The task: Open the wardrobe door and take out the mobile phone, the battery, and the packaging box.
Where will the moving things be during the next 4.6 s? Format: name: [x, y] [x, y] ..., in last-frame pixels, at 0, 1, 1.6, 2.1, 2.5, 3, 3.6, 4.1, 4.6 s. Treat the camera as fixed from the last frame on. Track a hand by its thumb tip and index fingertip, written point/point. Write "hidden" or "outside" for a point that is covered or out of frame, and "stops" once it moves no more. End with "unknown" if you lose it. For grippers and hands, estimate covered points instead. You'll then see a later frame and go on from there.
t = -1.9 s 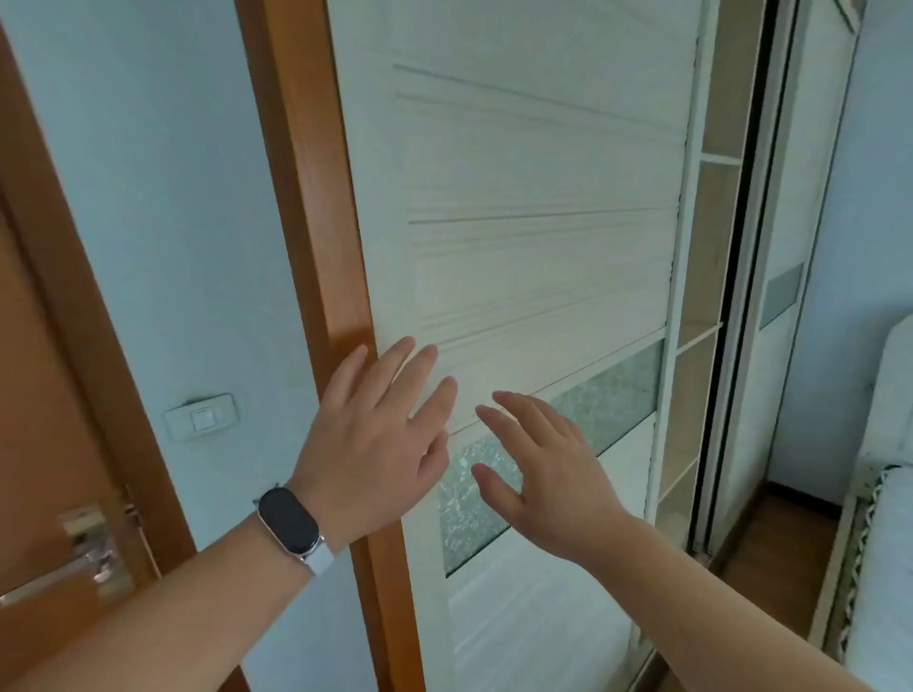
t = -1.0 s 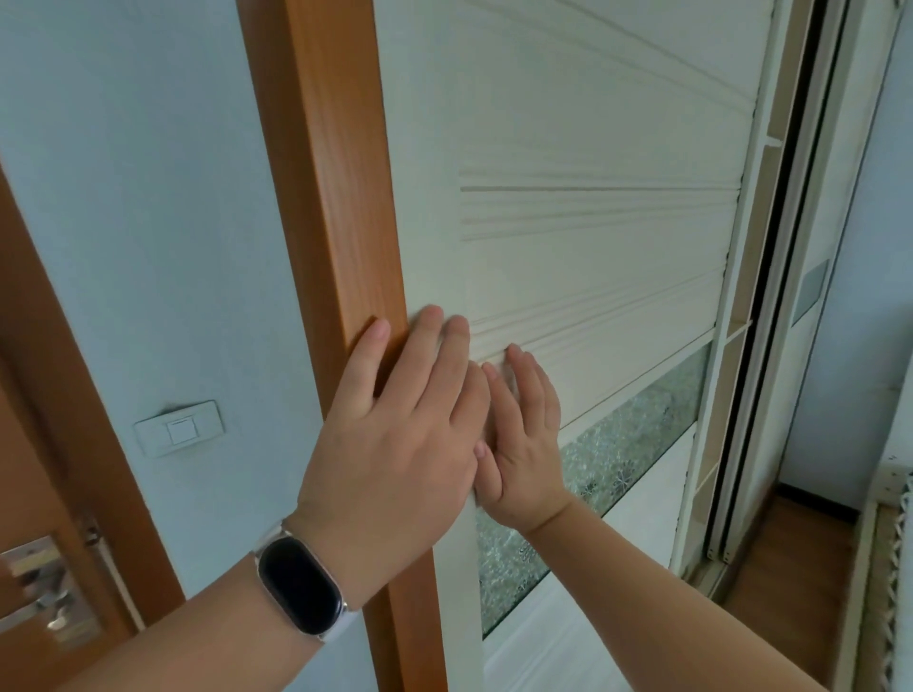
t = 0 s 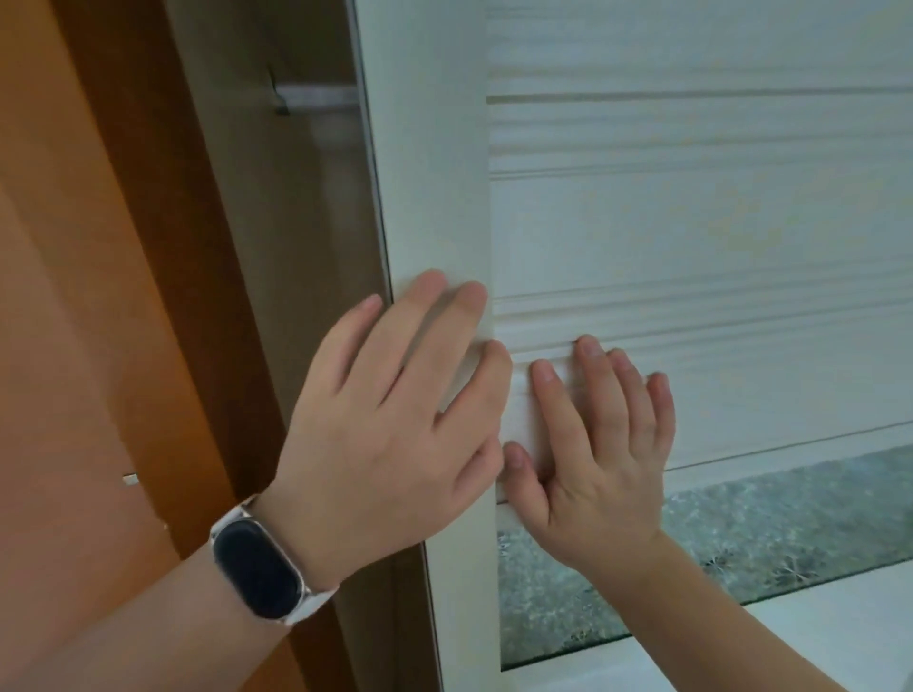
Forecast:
white sliding wardrobe door: [699, 314] outside outside outside outside outside outside stops
left hand: [479, 394]/[470, 343] [744, 350]/[739, 326] [839, 333]/[834, 310] outside outside outside [775, 450]/[767, 404] [614, 554]/[603, 517] [552, 609]/[536, 592]
right hand: [515, 428]/[544, 354] [741, 391]/[772, 326] [832, 375]/[854, 315] outside outside outside [890, 465]/[891, 414] [672, 557]/[676, 523] [606, 579]/[601, 554]

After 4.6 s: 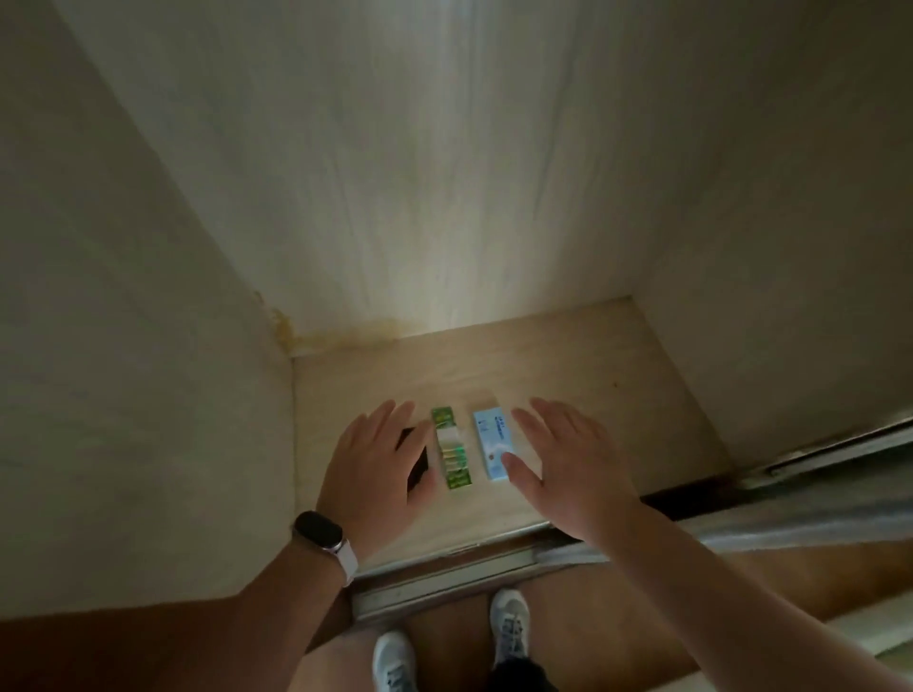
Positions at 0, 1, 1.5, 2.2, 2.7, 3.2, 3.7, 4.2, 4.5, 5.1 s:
black tool case sleeve: [414, 459] [414, 459] [420, 441] [413, 445] [409, 439] [402, 435] [412, 437] [415, 435] [419, 440] [412, 436]
green battery pack: [451, 448] [451, 448] [451, 448] [442, 438] [440, 431] [416, 431] [426, 433] stops
left hand: [433, 468]/[421, 436] [425, 468]/[401, 447] [430, 473]/[406, 449] [420, 465]/[405, 453] [416, 456]/[404, 447] [410, 447]/[408, 443] [422, 444]/[421, 443] [418, 445]/[418, 445] [424, 447]/[422, 449] [416, 447]/[416, 448]
right hand: [507, 451]/[512, 400] [463, 463]/[475, 445] [446, 471]/[468, 459] [447, 470]/[456, 460] [445, 466]/[451, 455] [411, 464]/[423, 454] [426, 463]/[441, 452] [491, 457]/[512, 449] [484, 456]/[502, 451] [484, 454]/[493, 443]

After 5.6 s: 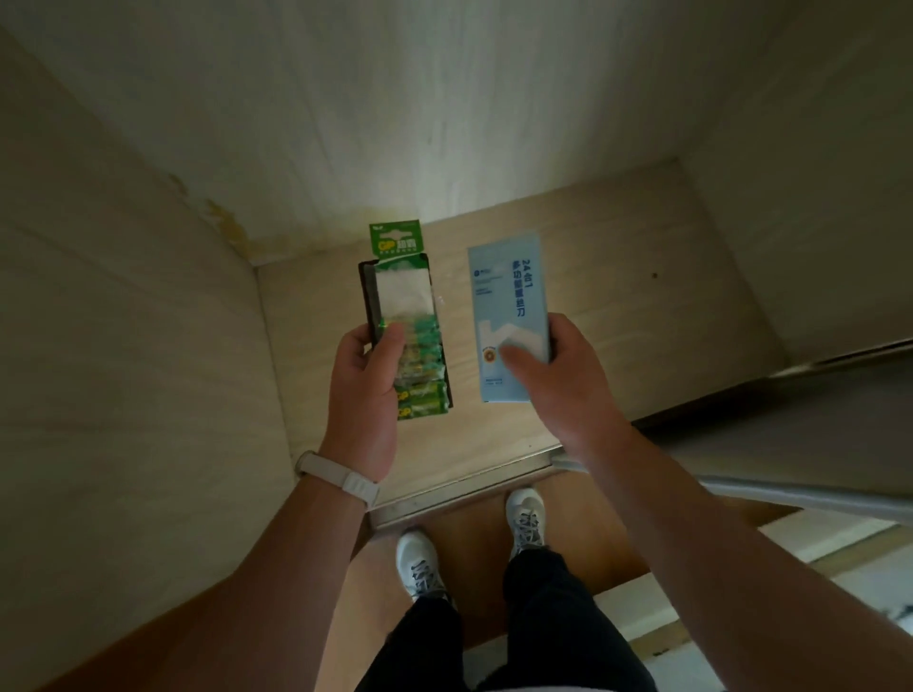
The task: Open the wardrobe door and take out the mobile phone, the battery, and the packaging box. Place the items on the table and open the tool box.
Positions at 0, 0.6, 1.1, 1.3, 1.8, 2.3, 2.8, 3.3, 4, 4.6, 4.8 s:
black tool case sleeve: [375, 325] [334, 442] outside outside hidden hidden hidden hidden hidden hidden hidden
green battery pack: [409, 320] [407, 410] outside outside hidden hidden hidden hidden hidden hidden hidden
light blue packaging box: [509, 318] [558, 346] [511, 681] outside hidden hidden hidden hidden hidden hidden hidden
left hand: [404, 319]/[400, 327] [398, 410]/[387, 396] outside outside unknown
right hand: [504, 345]/[514, 326] [554, 394]/[573, 321] [528, 686]/[508, 623] outside unknown

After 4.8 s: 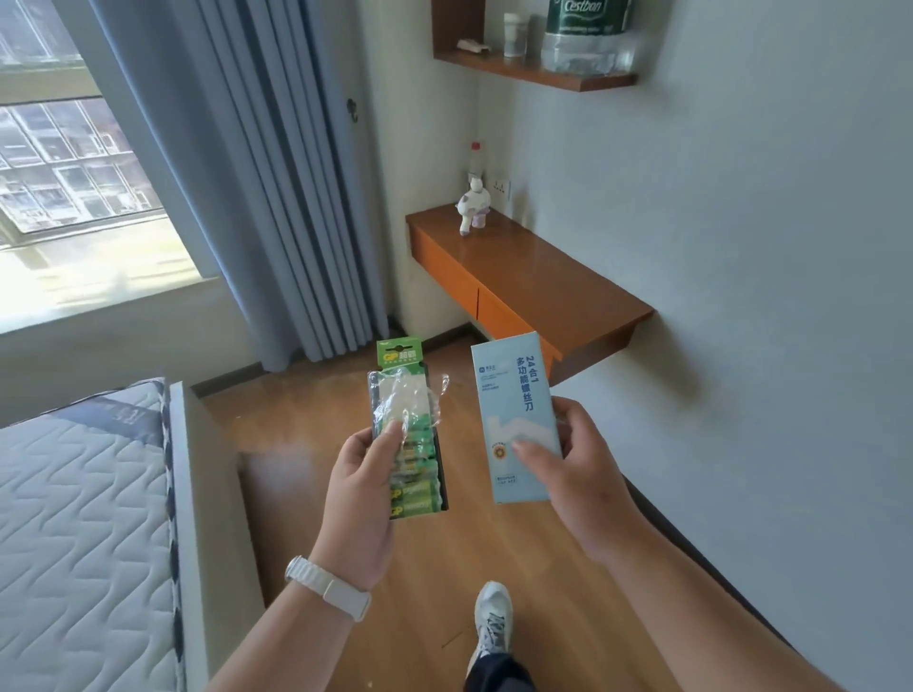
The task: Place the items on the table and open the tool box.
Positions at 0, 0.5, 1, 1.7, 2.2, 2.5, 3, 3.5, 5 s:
black tool case sleeve: [377, 425] [406, 260] [392, 197] [409, 181] [483, 173] [514, 185] [530, 203] [526, 197] [516, 192]
green battery pack: [409, 427] [433, 235] [402, 171] [400, 140] [490, 137] [521, 139] [534, 145] [528, 137] [508, 107]
light blue packaging box: [516, 418] [500, 249] [468, 203] [463, 192] [525, 203] [545, 232] [549, 265] [557, 274] [556, 271]
left hand: [401, 424]/[404, 426] [422, 255]/[423, 269] [404, 195]/[409, 207] [415, 178]/[420, 192] [488, 173]/[491, 182] [518, 185]/[520, 195] [534, 204]/[534, 214] [530, 198]/[530, 206] [515, 189]/[523, 196]
right hand: [513, 437]/[527, 406] [497, 256]/[508, 244] [464, 213]/[476, 200] [459, 204]/[471, 191] [519, 209]/[533, 206] [541, 239]/[553, 237] [542, 270]/[555, 274] [548, 280]/[561, 287] [513, 184]/[522, 184]

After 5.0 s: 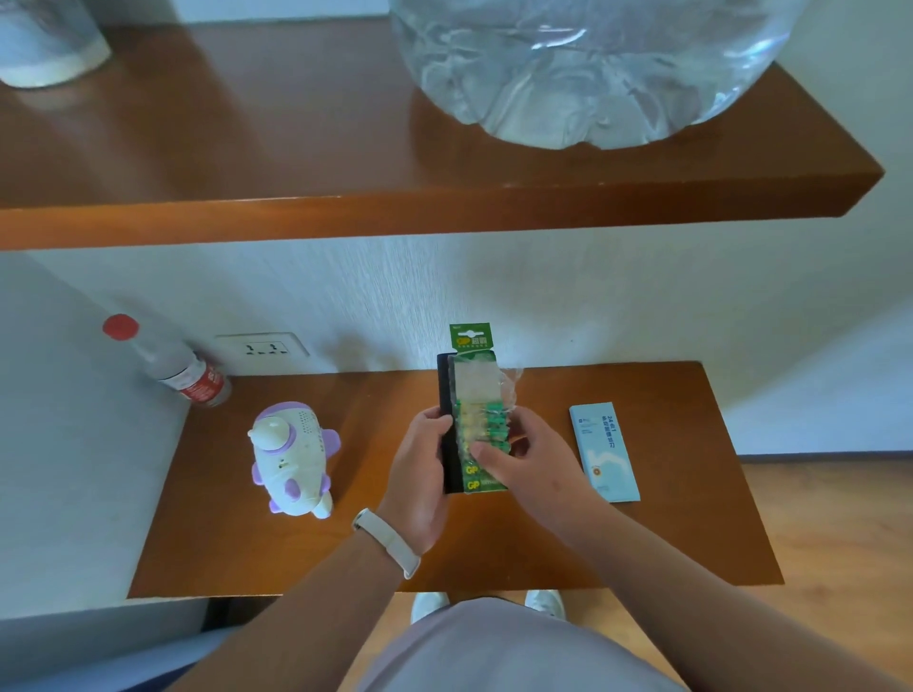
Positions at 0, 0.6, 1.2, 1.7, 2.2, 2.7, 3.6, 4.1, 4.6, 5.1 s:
black tool case sleeve: [448, 421] [450, 434] [437, 452] [453, 431] [483, 432] [485, 454] [498, 450] [479, 410] [496, 408] [535, 424]
black screwdriver bit tray: hidden hidden hidden hidden hidden hidden [448, 381] [417, 361] [423, 376] [443, 392]
green battery pack: [481, 408] [507, 418] [521, 440] [517, 413] stops
left hand: [448, 420]/[466, 411] [444, 430]/[442, 423] [428, 447]/[426, 441] [446, 425]/[445, 416] [466, 404]/[480, 411] [471, 426]/[474, 428] [458, 394]/[458, 388] [427, 371]/[429, 363] [430, 377]/[433, 367] [433, 377]/[438, 373]
right hand: [470, 439]/[482, 417] [497, 448]/[509, 434] [513, 464]/[530, 451] [533, 448]/[537, 443] [496, 403]/[493, 420] [494, 419]/[490, 428] [487, 416]/[461, 419] [522, 409]/[529, 416] [540, 415]/[545, 420] [569, 432]/[572, 440]

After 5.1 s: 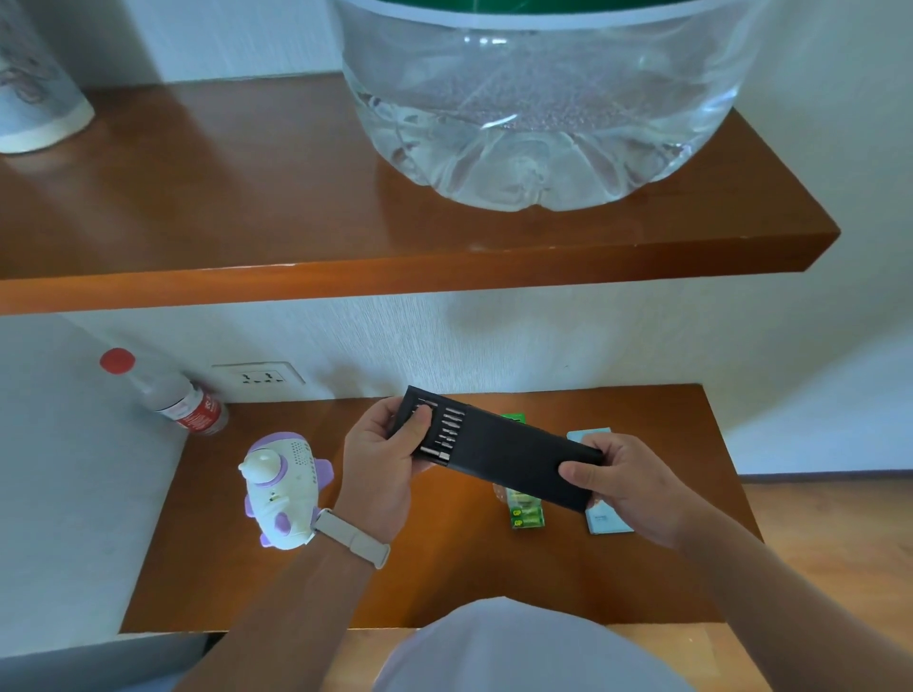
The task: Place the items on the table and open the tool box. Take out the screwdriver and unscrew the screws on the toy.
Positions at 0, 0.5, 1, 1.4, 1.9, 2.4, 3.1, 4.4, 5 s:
black tool case sleeve: [524, 459] [502, 465] [500, 467] [514, 510] [518, 519] [476, 499] [447, 481] [434, 465] [434, 465]
black screwdriver bit tray: [431, 427] [431, 390] [408, 389] [420, 411] [385, 392] [352, 449] [325, 488] [493, 482] [511, 472]
left hand: [420, 412]/[426, 406] [448, 406]/[434, 390] [410, 386]/[408, 374] [427, 405]/[415, 387] [410, 409]/[390, 384] [371, 469]/[358, 437] [336, 511]/[333, 476] [499, 515]/[505, 469] [522, 501]/[522, 460]
right hand: [558, 468]/[562, 474] [506, 480]/[511, 475] [507, 477]/[510, 474] [498, 491]/[505, 485] [487, 479]/[493, 477] [453, 466]/[469, 473] [424, 476]/[432, 478] [497, 465]/[491, 453] [520, 448]/[522, 457]

